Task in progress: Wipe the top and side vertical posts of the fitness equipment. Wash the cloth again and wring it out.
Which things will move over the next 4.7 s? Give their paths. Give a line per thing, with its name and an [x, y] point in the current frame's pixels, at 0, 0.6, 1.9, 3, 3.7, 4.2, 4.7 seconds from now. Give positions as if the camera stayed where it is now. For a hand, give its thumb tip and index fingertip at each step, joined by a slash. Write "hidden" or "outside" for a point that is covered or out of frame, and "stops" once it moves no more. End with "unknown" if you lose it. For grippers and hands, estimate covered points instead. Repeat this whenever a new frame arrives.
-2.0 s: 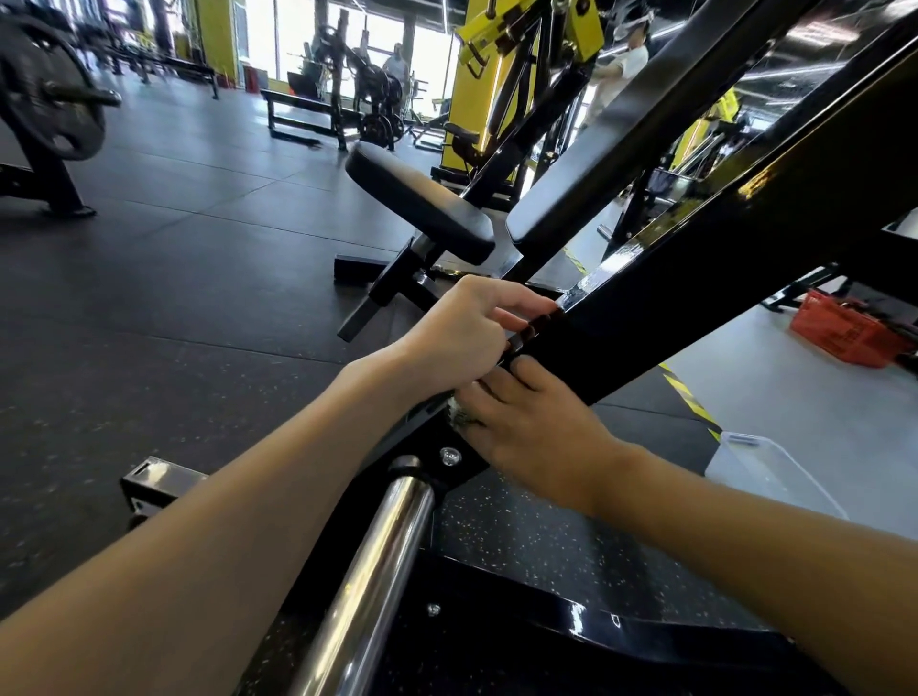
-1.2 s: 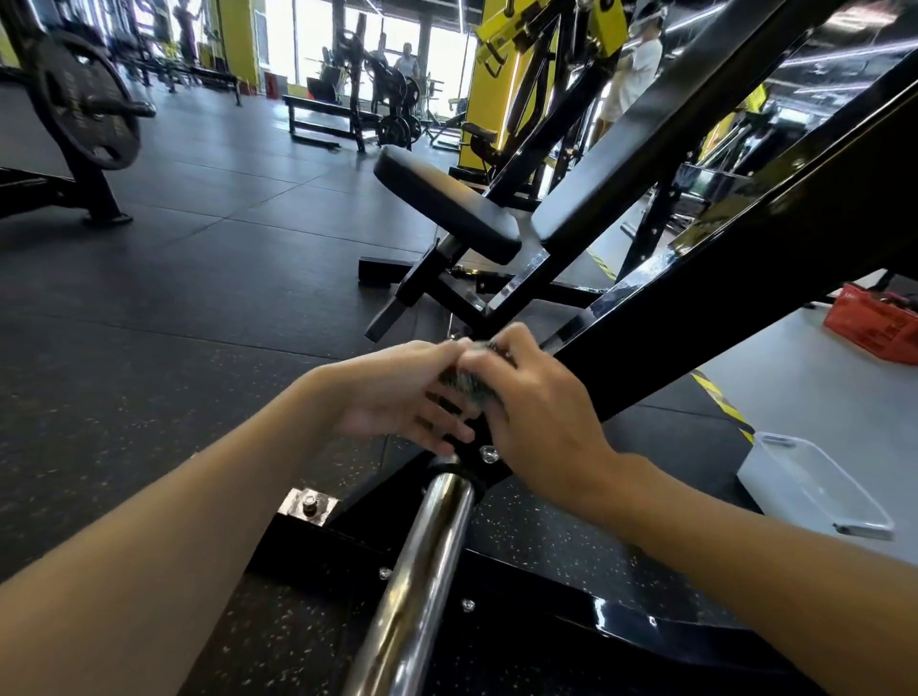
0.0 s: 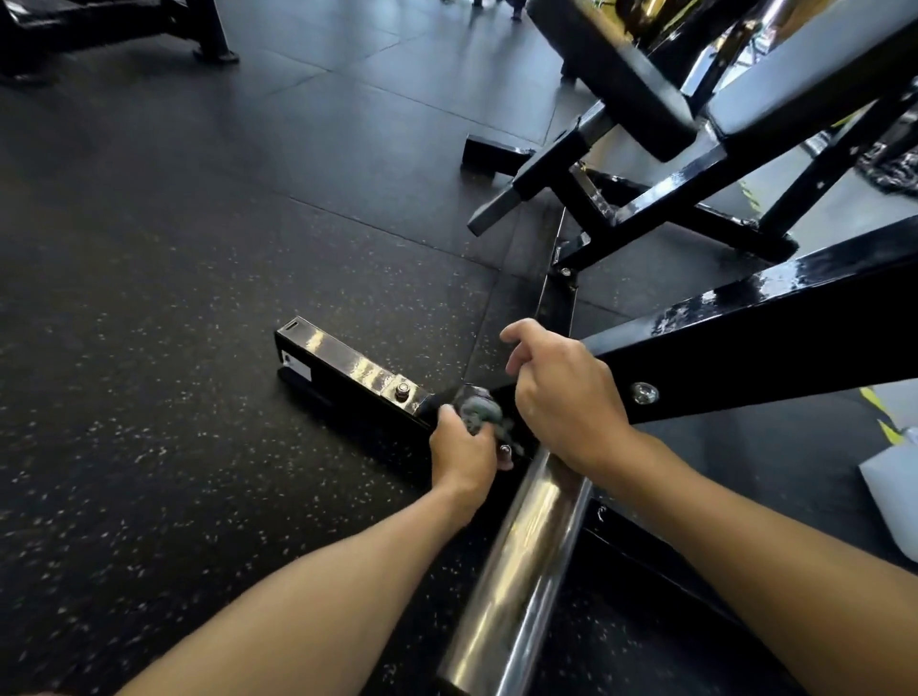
grey-green cleaning cloth: [482, 415] [468, 419] [468, 383] hidden hidden hidden outside
left hand: [488, 424]/[485, 418] [457, 436]/[453, 428] [488, 396]/[497, 408] unknown
right hand: [535, 357]/[502, 330] [532, 356]/[501, 341] [511, 353]/[496, 323] unknown

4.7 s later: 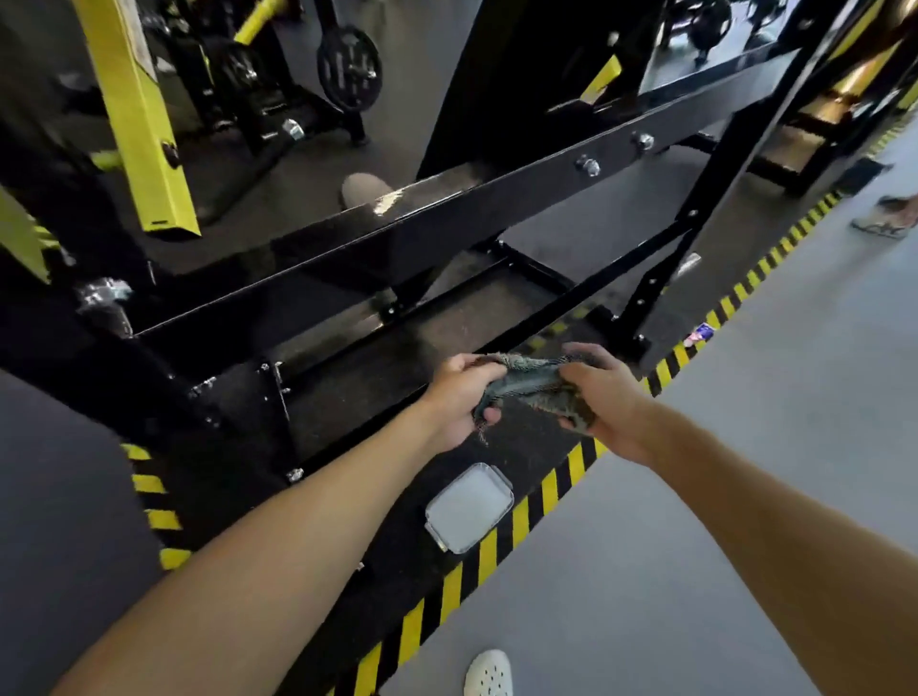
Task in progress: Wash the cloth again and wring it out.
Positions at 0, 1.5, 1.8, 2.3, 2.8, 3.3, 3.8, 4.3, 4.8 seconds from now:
grey-green cleaning cloth: [528, 385] hidden [466, 507] stops
left hand: [499, 372]/[495, 373] [458, 499]/[462, 501] [460, 495]/[470, 497] [458, 510]/[457, 509] [457, 497]/[460, 501] [454, 519]/[447, 510] [457, 497]/[463, 503] [455, 519]/[456, 516] [459, 499]/[465, 504]
right hand: [563, 368]/[555, 355] [459, 504]/[457, 505] [462, 490]/[461, 493] [473, 499]/[469, 496] [464, 490]/[464, 491] [470, 503]/[466, 502] [460, 490]/[460, 490] [469, 503]/[463, 500] [460, 493]/[460, 493]

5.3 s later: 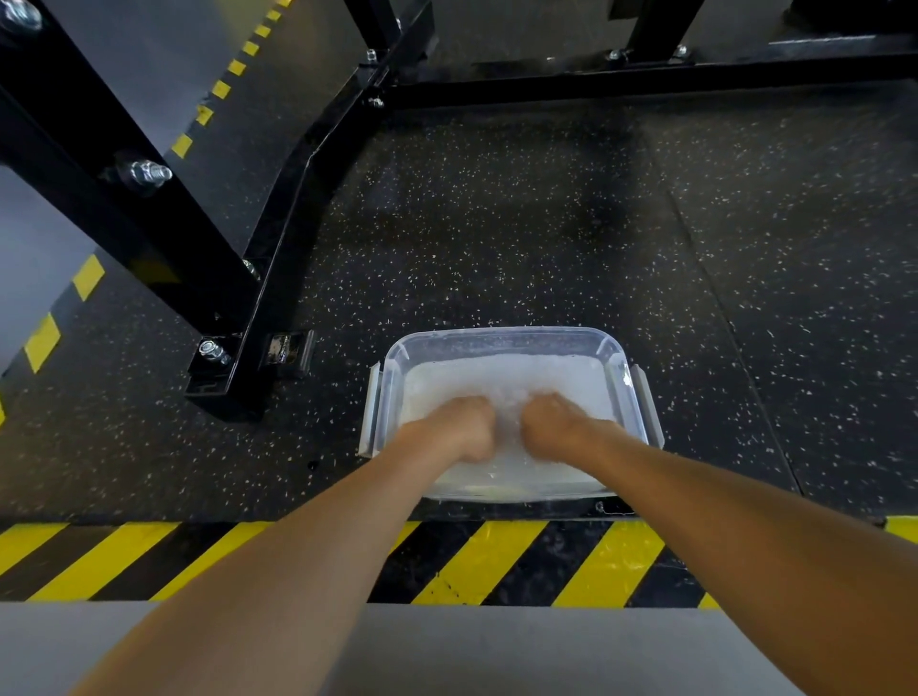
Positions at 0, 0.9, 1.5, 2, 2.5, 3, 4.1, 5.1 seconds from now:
grey-green cleaning cloth: hidden hidden [500, 421] [497, 421] [494, 421] [502, 399] [501, 373] [514, 393]
left hand: [479, 438]/[484, 429] [477, 418]/[473, 405] [507, 397]/[516, 417] [472, 426]/[480, 407] [503, 392]/[507, 418] [489, 405]/[482, 413] [511, 373]/[526, 361] [496, 408]/[496, 417]
right hand: [532, 427]/[524, 426] [535, 427]/[516, 398] [519, 383]/[524, 380] [537, 433]/[523, 422] [523, 389]/[522, 392] [494, 434]/[474, 404] [512, 366]/[527, 371] [516, 409]/[521, 418]

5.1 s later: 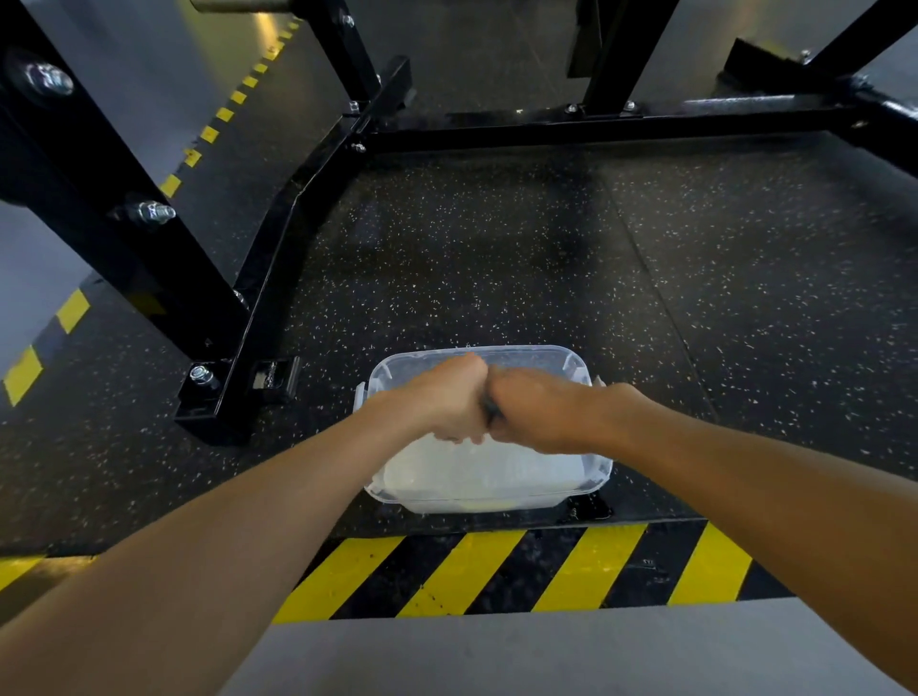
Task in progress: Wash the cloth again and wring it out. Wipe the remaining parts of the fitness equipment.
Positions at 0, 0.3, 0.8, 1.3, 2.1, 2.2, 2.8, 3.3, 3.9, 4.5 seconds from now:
grey-green cleaning cloth: [489, 406] [496, 385] [499, 391] [499, 389] [497, 395] [498, 395] [485, 358] [484, 327] [489, 303] hidden
left hand: [473, 421]/[474, 429] [471, 397]/[466, 400] [472, 385]/[480, 382] [472, 400]/[477, 408] [468, 393]/[474, 399] [472, 400]/[473, 412] [494, 401]/[506, 388] [458, 301]/[478, 305] [477, 281]/[485, 295] unknown
right hand: [491, 420]/[495, 427] [481, 423]/[482, 411] [485, 408]/[491, 412] [503, 402]/[502, 390] [496, 396]/[506, 393] [504, 389]/[512, 388] [497, 385]/[462, 354] [498, 329]/[473, 322] [517, 265]/[487, 279] outside

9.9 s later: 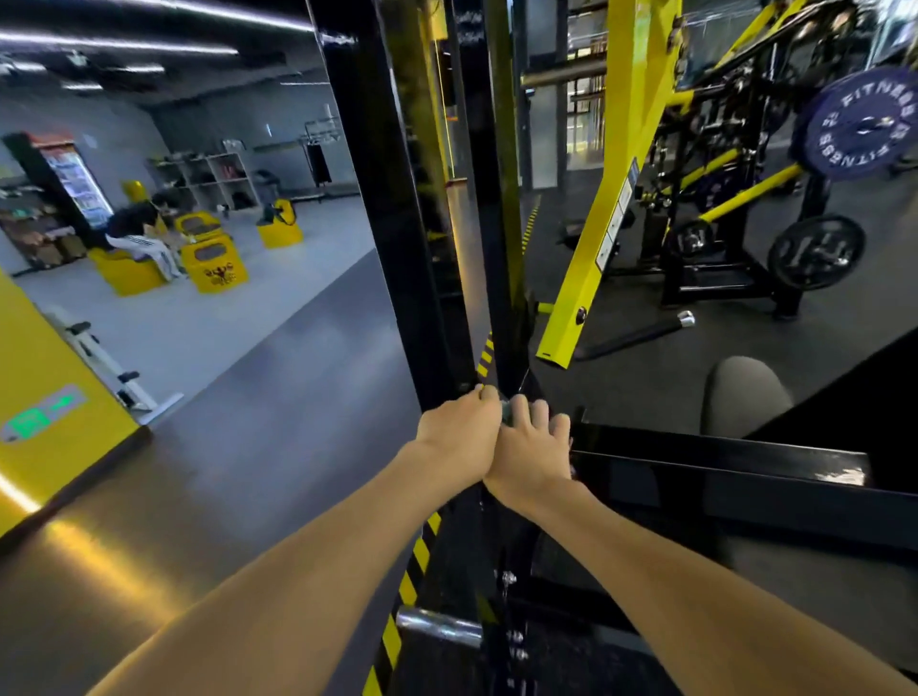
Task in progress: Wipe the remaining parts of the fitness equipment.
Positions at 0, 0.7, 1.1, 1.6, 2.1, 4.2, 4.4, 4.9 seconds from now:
grey-green cleaning cloth: [508, 410] [541, 506] [496, 477] [503, 513] [516, 586] hidden [528, 655] hidden
left hand: [472, 433]/[483, 399] [458, 496]/[484, 466] [454, 532]/[463, 480] [473, 537]/[473, 503] [489, 592]/[504, 560] [519, 684]/[502, 679] stops
right hand: [486, 445]/[492, 411] [541, 526]/[540, 510] [486, 488]/[478, 462] [509, 515]/[505, 526] [519, 613]/[524, 609] [528, 656]/[519, 649] [534, 664]/[531, 670] outside

